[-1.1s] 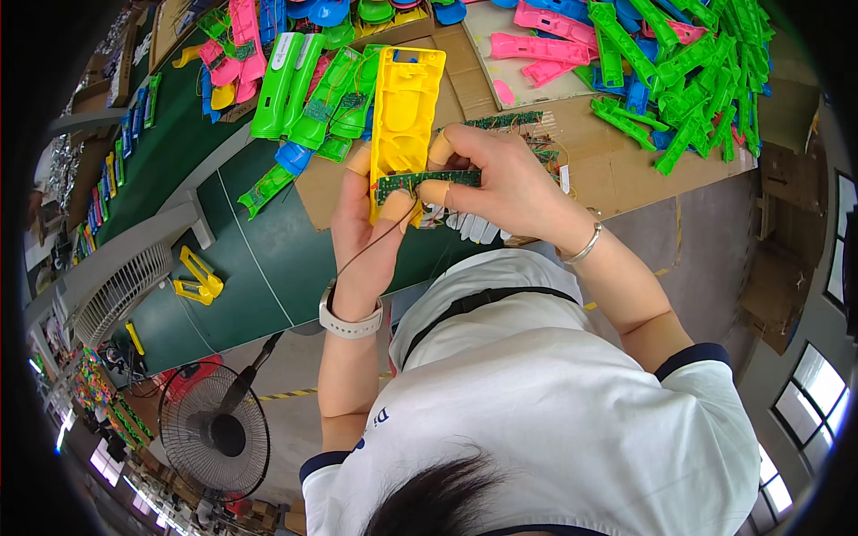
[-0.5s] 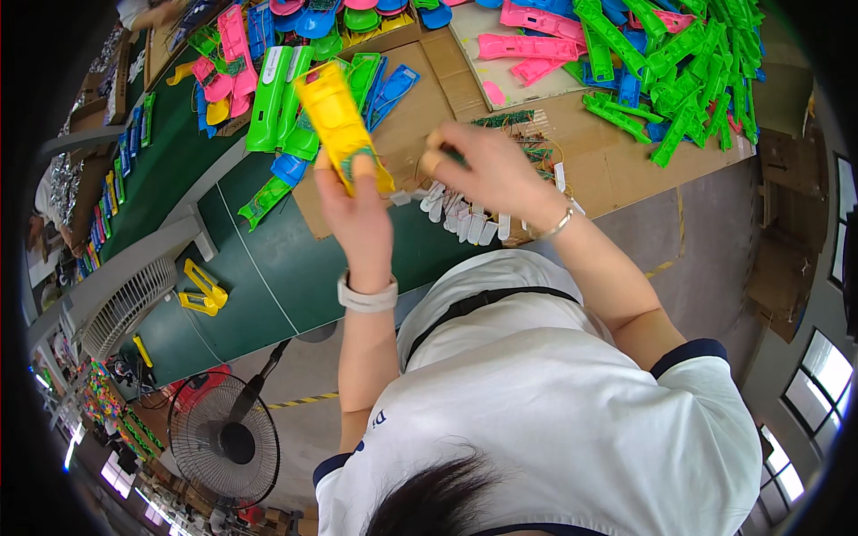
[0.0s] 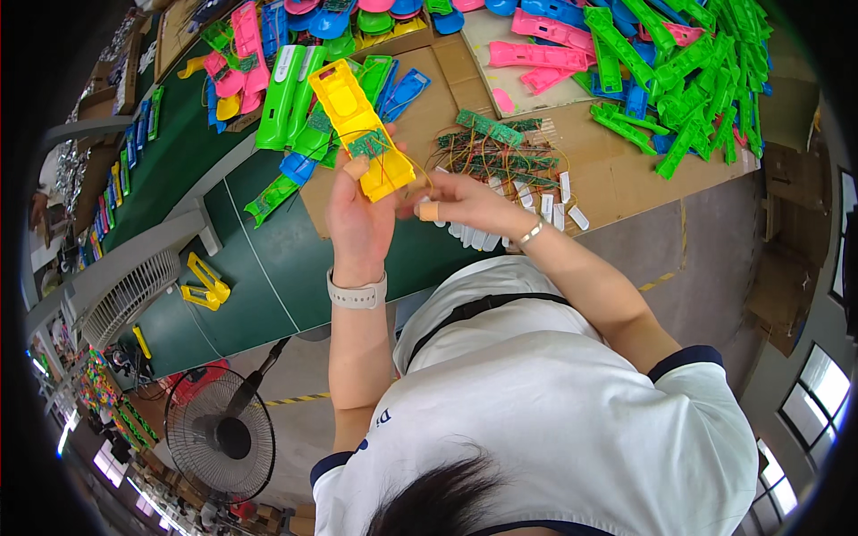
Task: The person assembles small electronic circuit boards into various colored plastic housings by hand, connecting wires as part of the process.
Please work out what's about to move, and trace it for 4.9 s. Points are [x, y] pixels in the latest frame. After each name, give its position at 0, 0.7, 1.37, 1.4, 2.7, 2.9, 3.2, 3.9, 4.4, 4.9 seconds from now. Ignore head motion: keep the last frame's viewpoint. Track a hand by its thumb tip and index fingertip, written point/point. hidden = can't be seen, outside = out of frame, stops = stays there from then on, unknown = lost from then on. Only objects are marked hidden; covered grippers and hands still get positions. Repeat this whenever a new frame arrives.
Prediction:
yellow plastic housing: [361, 129] [386, 130] [416, 153] [416, 155] [446, 192] [452, 179] [294, 72] [305, 88] stops
pink plastic housing: [539, 56] [539, 56] [539, 56] [539, 56] [539, 56] [539, 56] [538, 52] [395, 163] [426, 149] [386, 151]
green circuit board strip: [489, 129] [489, 129] [489, 129] [489, 129] [489, 129] [489, 129] [489, 129] [480, 123] [460, 174] [466, 200]
small wired green circuit board: [367, 145] [385, 174] [409, 195] [411, 197] [421, 231] [428, 217] [396, 186] [306, 106] stops
white wired plastic insert: hidden [443, 67] [434, 108] [434, 110] hidden hidden hidden hidden hidden hidden
left hand: [357, 157]/[360, 122] [405, 174]/[387, 137] [424, 193]/[396, 159] [426, 197]/[399, 164] [438, 231]/[432, 206] [440, 218]/[428, 191] [313, 109]/[275, 84] [383, 183]/[402, 169] [436, 192]/[422, 164] [359, 173]/[393, 145]
right hand: [420, 210]/[405, 178] [450, 98]/[434, 101] [446, 106]/[438, 124] [445, 114]/[446, 119] [469, 147]/[444, 164] [471, 134]/[453, 150] [525, 70]/[525, 44] [485, 127]/[488, 106] [472, 185]/[462, 162] [470, 205]/[475, 180]

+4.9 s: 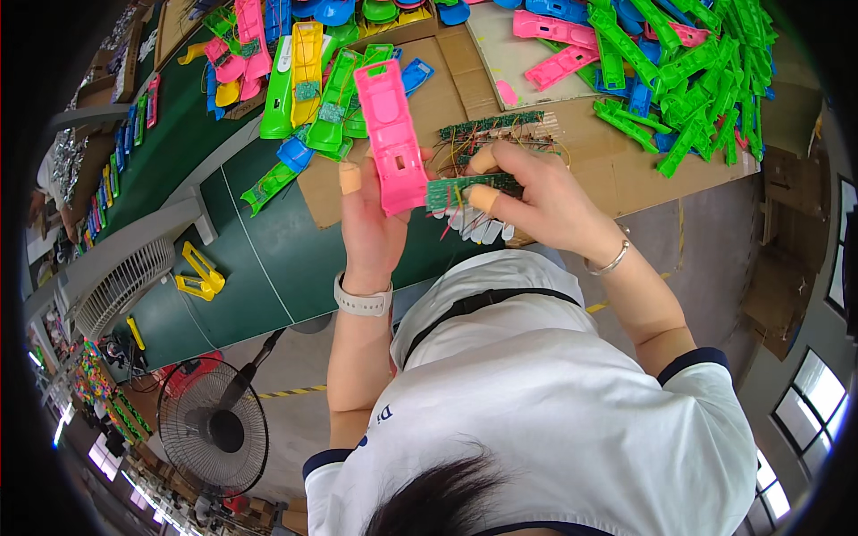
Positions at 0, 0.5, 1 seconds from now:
pink plastic housing: [390, 137] [415, 124] [429, 125]
green circuit board strip: [469, 190] [450, 171] [452, 170]
left hand: [360, 159]/[396, 133] [419, 182]/[403, 129] [415, 178]/[408, 132]
right hand: [473, 195]/[479, 170] [452, 185]/[466, 157] [452, 184]/[472, 159]

